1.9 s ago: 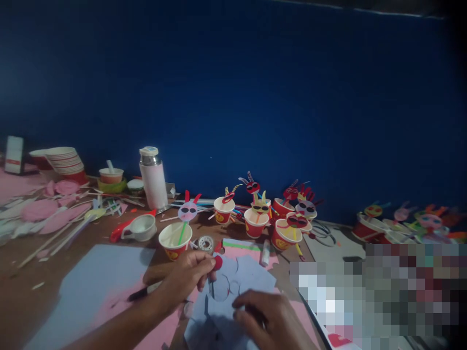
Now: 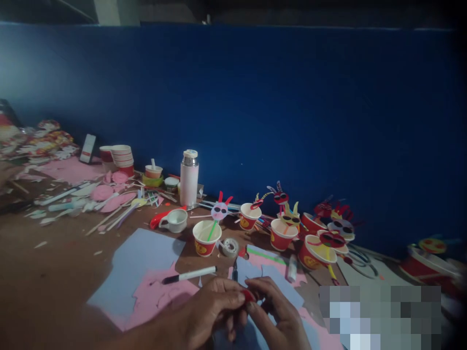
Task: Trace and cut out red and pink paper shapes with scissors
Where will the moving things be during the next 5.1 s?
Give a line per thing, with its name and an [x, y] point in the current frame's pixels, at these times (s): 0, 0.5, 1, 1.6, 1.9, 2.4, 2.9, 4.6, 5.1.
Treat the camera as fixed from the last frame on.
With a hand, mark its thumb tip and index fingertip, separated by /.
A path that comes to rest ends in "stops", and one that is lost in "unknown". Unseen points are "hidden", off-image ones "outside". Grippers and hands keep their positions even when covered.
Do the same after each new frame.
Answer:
small red paper circle: [248, 296] [259, 289] [261, 345] [273, 326] [282, 319] [280, 322] hidden hidden hidden
jagged red paper scrap: hidden outside outside outside [227, 329] [221, 283] [211, 274] hidden [199, 280]
light blue paper with round cutouts: [263, 275] [263, 275] [263, 275] [263, 275] [263, 275] [263, 275] [263, 275] [278, 309] [263, 322]
left hand: [248, 295]/[250, 306] [236, 300]/[241, 294] outside outside [216, 335]/[229, 330] [218, 280]/[219, 277] [209, 260]/[213, 252] unknown
right hand: [250, 300]/[244, 287] [265, 294]/[263, 294] [269, 341]/[266, 347] [283, 331]/[277, 332] [289, 328]/[283, 316] [287, 330]/[283, 323] [283, 327]/[277, 311] outside/[311, 347] outside

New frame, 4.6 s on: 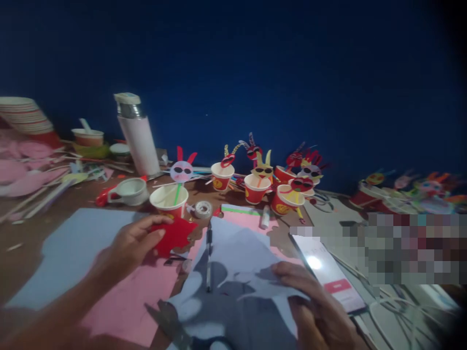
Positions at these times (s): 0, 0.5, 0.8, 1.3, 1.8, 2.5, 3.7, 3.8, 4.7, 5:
jagged red paper scrap: hidden [166, 250] [164, 240] [164, 239] [163, 234] stops
light blue paper with round cutouts: [244, 261] [237, 272] [238, 265] [236, 238] [218, 218] stops
right hand: [293, 294]/[279, 284] [270, 303]/[260, 296] [268, 310]/[252, 293] [265, 251]/[265, 246] [258, 254]/[252, 246] [253, 260]/[251, 256] [253, 262]/[252, 260] [254, 263]/[253, 262] [250, 267]/[247, 265] [252, 264]/[246, 256]

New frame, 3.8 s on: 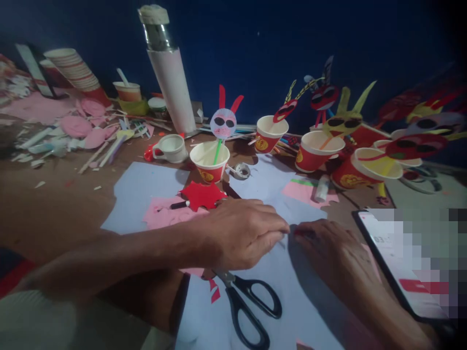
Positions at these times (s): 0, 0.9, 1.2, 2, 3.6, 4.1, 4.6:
small red paper circle: hidden hidden [293, 233] [301, 259] hidden hidden [271, 247]
left hand: [280, 236]/[285, 241] [243, 331]/[266, 287] [251, 321]/[269, 287] [280, 299]/[274, 296] [273, 273]/[266, 262] unknown
right hand: [300, 237]/[298, 234] [299, 241]/[294, 238] [303, 240]/[296, 230] [328, 265]/[319, 270] unknown

